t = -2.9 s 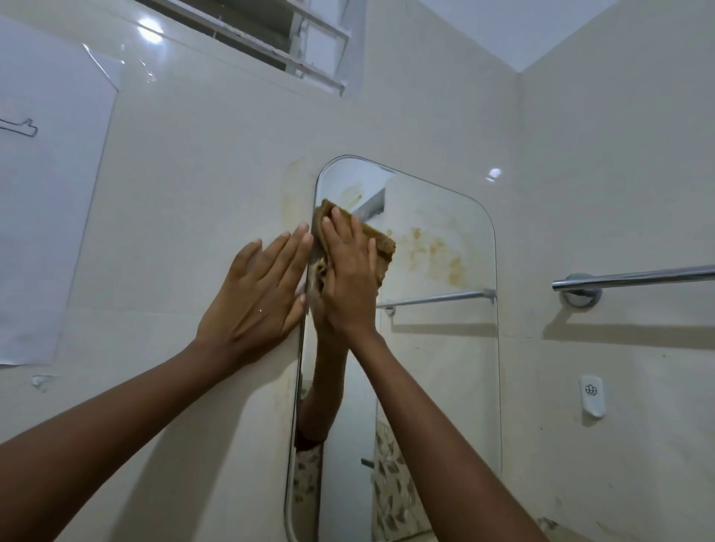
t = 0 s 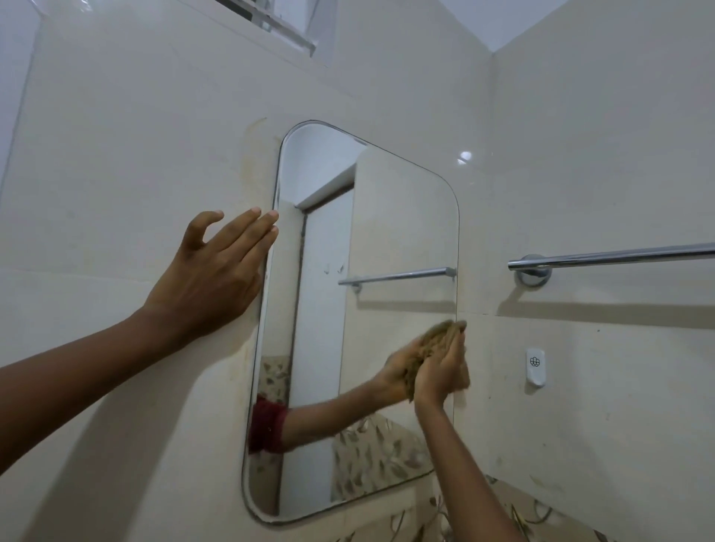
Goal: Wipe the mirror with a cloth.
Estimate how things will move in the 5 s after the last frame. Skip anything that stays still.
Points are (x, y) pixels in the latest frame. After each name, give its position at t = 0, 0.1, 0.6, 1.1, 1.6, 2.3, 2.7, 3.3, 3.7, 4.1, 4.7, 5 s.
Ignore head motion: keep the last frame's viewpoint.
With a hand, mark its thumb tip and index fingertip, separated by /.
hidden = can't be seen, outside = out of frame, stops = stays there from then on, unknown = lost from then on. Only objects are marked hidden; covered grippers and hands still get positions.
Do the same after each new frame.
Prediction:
brown cloth: (440, 352) (445, 297) (388, 175) (335, 194) (312, 237) (279, 448) (357, 474) (287, 473) (403, 384) (387, 358) outside outside
left hand: (255, 255)/(261, 224) (256, 254)/(259, 223) (254, 255)/(257, 224) (245, 247)/(256, 205) (242, 246)/(262, 202) (240, 248)/(255, 232) (241, 248)/(256, 233) (238, 249)/(255, 234) (238, 249)/(254, 234) (238, 250)/(256, 236) (236, 256)/(255, 237) (211, 387)/(248, 359)
right hand: (446, 344)/(454, 330) (451, 287)/(454, 275) (373, 166)/(367, 145) (305, 205)/(304, 166) (279, 265)/(282, 220) (249, 498)/(244, 450) (339, 500)/(320, 461) (266, 498)/(268, 457) (393, 406)/(398, 367) (364, 371)/(373, 336) (302, 533)/(282, 496) outside

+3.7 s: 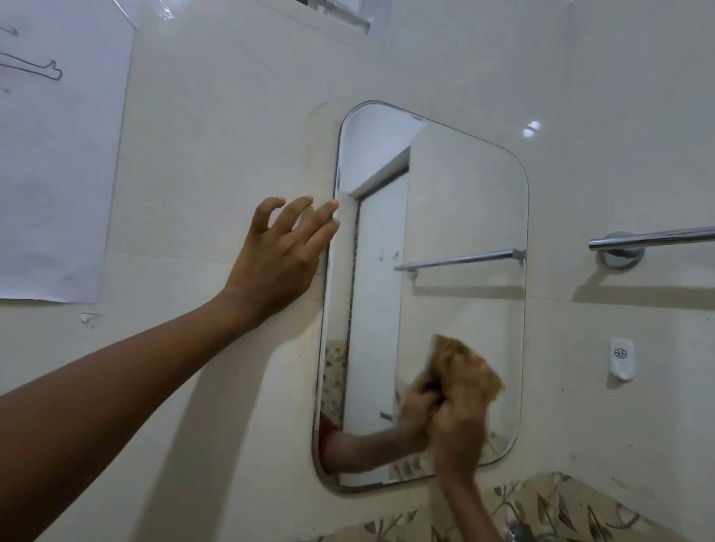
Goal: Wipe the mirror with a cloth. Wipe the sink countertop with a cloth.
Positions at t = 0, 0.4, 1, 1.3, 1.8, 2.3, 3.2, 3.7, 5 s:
brown cloth: (466, 369) (449, 342) (385, 518) outside outside outside outside outside outside
left hand: (303, 233)/(317, 219) (303, 234)/(319, 220) (302, 240)/(318, 221) (284, 360)/(316, 337) outside outside outside outside outside
right hand: (455, 391)/(461, 351) (426, 353)/(434, 319) (367, 503)/(347, 467) outside outside outside outside outside outside

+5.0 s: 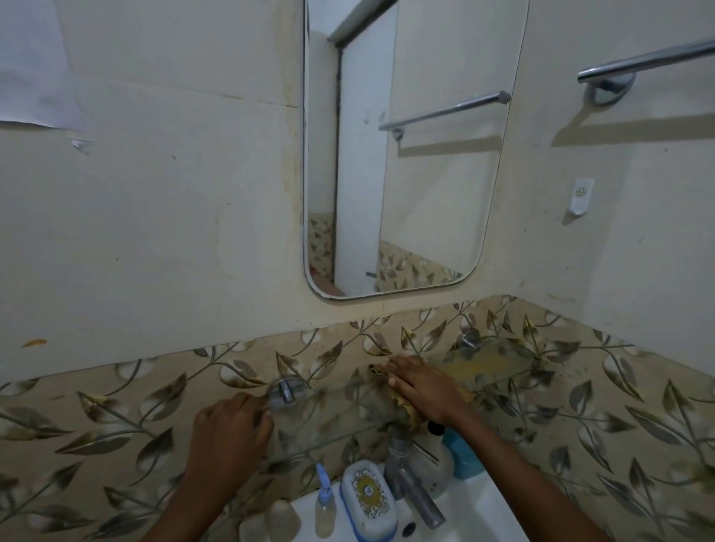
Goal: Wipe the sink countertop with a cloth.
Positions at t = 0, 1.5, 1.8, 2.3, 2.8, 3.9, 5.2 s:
brown cloth: (416, 389) (506, 356) (503, 358) (508, 359) (481, 373) (329, 434) (276, 427)
left hand: (260, 421)/(259, 425) (266, 419)/(267, 421) (264, 418)/(266, 422) (264, 416)/(262, 424) (263, 417)/(262, 426) (180, 426)/(195, 414) (149, 421)/(175, 410)
right hand: (391, 377)/(384, 359) (487, 334)/(487, 348) (476, 336)/(482, 338) (475, 344)/(480, 340) (440, 355)/(439, 352) (270, 433)/(279, 442) (295, 391)/(289, 394)

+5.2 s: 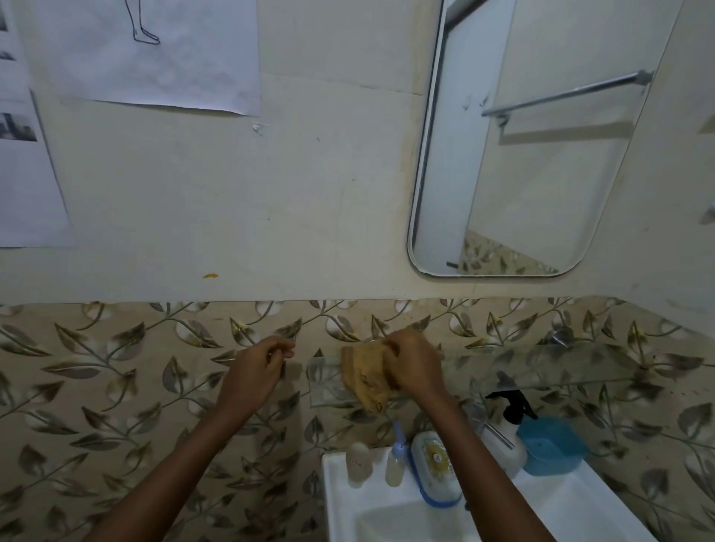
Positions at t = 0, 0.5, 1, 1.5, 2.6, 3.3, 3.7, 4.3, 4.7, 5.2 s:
brown cloth: (369, 375) (342, 386) (446, 366) (518, 362) (578, 371) (612, 357) (562, 368) (530, 391) (541, 442) (602, 469)
left hand: (275, 349)/(293, 345) (280, 341)/(297, 335) (330, 346)/(346, 341) (369, 355)/(377, 351) (396, 342)/(414, 341) (390, 336)/(413, 340) (440, 341)/(460, 343) (498, 403)/(463, 378) (510, 430)/(517, 434) (573, 466)/(582, 467)
right hand: (388, 349)/(381, 351) (310, 421)/(306, 404) (404, 357)/(398, 351) (490, 351)/(486, 343) (564, 376)/(551, 363) (589, 344)/(588, 354) (539, 361)/(533, 356) (555, 383)/(518, 372) (559, 435)/(554, 434) (621, 463)/(613, 459)

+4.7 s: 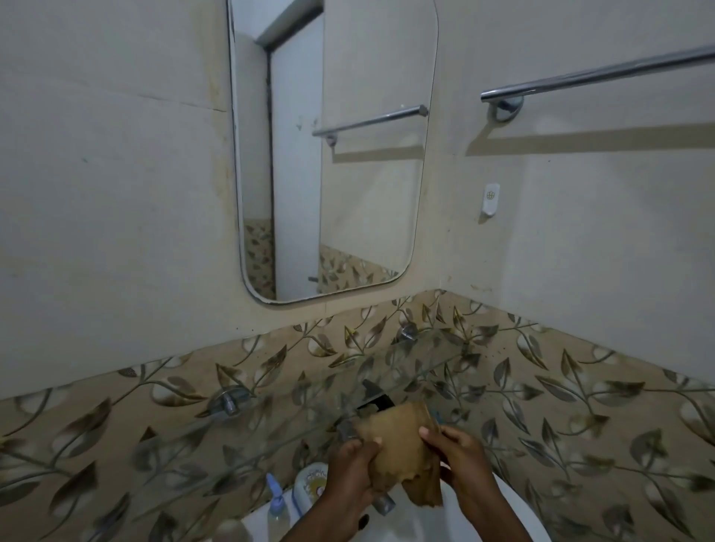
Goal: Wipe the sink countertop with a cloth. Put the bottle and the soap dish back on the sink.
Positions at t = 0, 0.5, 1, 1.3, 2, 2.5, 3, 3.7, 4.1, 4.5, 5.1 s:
brown cloth: (402, 447) (453, 445) (430, 434) (435, 444) (422, 451) stops
beige squeeze bottle: (229, 532) (229, 532) (229, 532) (229, 532) (231, 538) outside (187, 407) (181, 403) (182, 403) (183, 400) (175, 407)
small clear bottle with blue pump: (277, 513) (277, 513) (277, 513) (277, 513) (277, 513) (277, 513) (278, 507) (313, 471) (273, 375) (265, 378) (262, 370)
left hand: (378, 441)/(384, 444) (434, 450)/(440, 449) (426, 426)/(419, 420) (428, 447)/(437, 437) outside/(211, 515) outside (190, 405)/(178, 385) (182, 414)/(169, 395) (184, 424)/(173, 402) (191, 424)/(166, 391) (190, 423)/(171, 373)
right hand: (418, 429)/(414, 428) (466, 429)/(460, 429) (426, 416)/(423, 420) (436, 426)/(425, 415) (316, 492)/(310, 473) (294, 509)/(298, 496) (260, 535)/(277, 502) (299, 485)/(314, 483) (265, 375)/(283, 377) (256, 393)/(268, 367) (298, 526)/(338, 472)

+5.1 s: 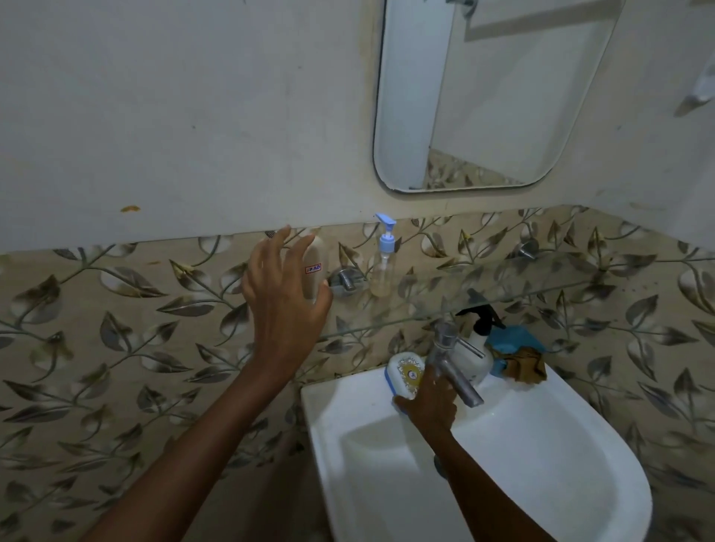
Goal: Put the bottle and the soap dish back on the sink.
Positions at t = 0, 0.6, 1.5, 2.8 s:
white and blue soap dish: (409, 380) (478, 350) (457, 279) (457, 279)
white spray bottle with black trigger: (474, 349) (474, 349) (474, 349) (702, 194)
left hand: (326, 282)/(310, 237) (307, 282)/(294, 238) (400, 332)/(414, 316) (455, 250)/(469, 250)
right hand: (392, 394)/(430, 364) (458, 379)/(495, 356) (509, 348)/(503, 348) (622, 226)/(630, 223)

